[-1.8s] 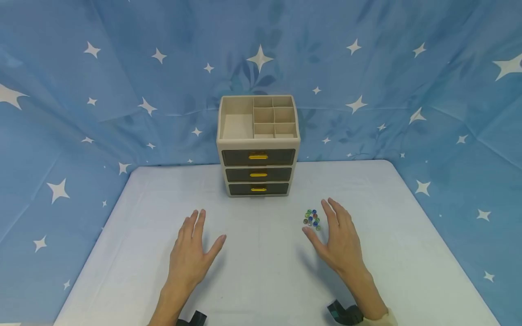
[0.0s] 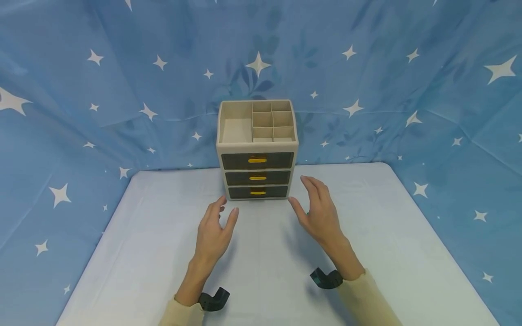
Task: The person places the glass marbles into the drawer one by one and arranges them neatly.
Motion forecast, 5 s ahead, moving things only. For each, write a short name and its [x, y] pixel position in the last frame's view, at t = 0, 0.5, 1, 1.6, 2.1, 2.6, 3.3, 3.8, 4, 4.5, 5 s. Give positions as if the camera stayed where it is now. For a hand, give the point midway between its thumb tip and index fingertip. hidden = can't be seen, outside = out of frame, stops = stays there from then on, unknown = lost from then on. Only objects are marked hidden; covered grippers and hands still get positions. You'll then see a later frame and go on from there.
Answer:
translucent gray drawer with yellow handle: [258, 160] [258, 160] [258, 160] [258, 160] [258, 160] [258, 160] [258, 161] [259, 166] [259, 169] [259, 172] [259, 176]
left hand: [235, 203] [240, 195] [246, 183] [252, 174] [258, 166] [260, 163] [261, 162] [261, 167] [261, 168] [262, 173] [263, 178]
right hand: [300, 189] [297, 177] [293, 167] [294, 155] [294, 148] [295, 145] stops

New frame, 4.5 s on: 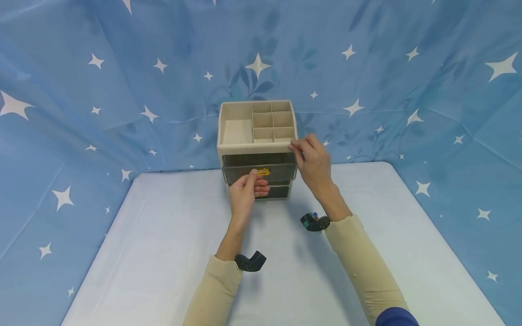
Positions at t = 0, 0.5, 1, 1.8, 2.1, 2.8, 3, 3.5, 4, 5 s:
left hand: [263, 174] [264, 178] [264, 184] [243, 169] [224, 156] [223, 144] stops
right hand: [295, 143] [295, 143] [295, 143] [295, 143] [295, 144] [296, 144] [296, 145] [295, 144] [297, 144] [309, 156]

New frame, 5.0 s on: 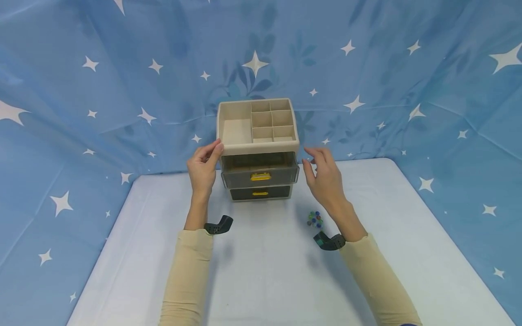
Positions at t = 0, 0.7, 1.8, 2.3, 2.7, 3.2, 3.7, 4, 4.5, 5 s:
right hand: [309, 155] [314, 176] [320, 197] [322, 206] [321, 209] [320, 211] [322, 211] [323, 212] stops

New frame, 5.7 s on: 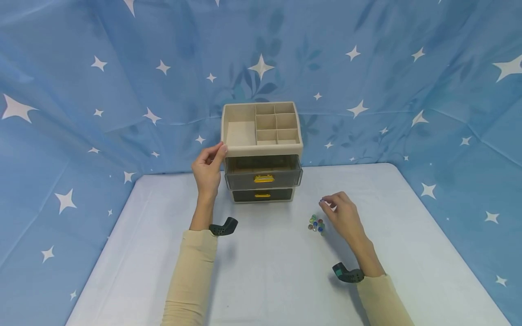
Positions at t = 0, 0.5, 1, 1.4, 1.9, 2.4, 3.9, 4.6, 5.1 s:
blue glass marble: [321, 202] [318, 194] [316, 184] [312, 174] [300, 167] [297, 166] [297, 167] hidden hidden
right hand: [326, 203] [323, 196] [321, 186] [317, 177] [305, 169] stops

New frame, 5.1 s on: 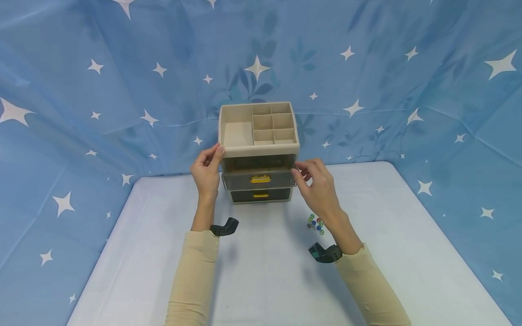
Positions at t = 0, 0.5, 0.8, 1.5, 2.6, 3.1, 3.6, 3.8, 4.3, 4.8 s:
right hand: [298, 169] [301, 171] [304, 172] [311, 176] [315, 186] [317, 191] [318, 195] [319, 197] [319, 202] [319, 205]

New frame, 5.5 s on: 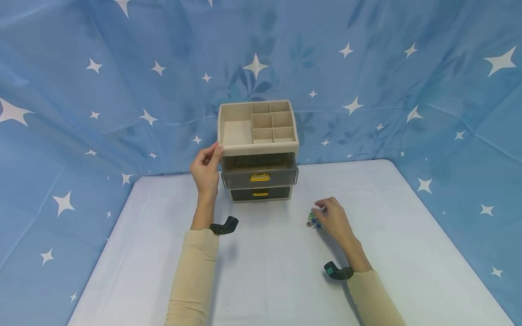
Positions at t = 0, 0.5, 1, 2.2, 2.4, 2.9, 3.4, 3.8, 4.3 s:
green glass marble: [312, 215] [312, 215] [311, 214] [313, 213] [314, 213] [313, 209] [313, 204] [313, 200] [311, 195]
right hand: [319, 208] [318, 210] [317, 211] [320, 212] [320, 211] [319, 208] [318, 205] [317, 202] [316, 198]

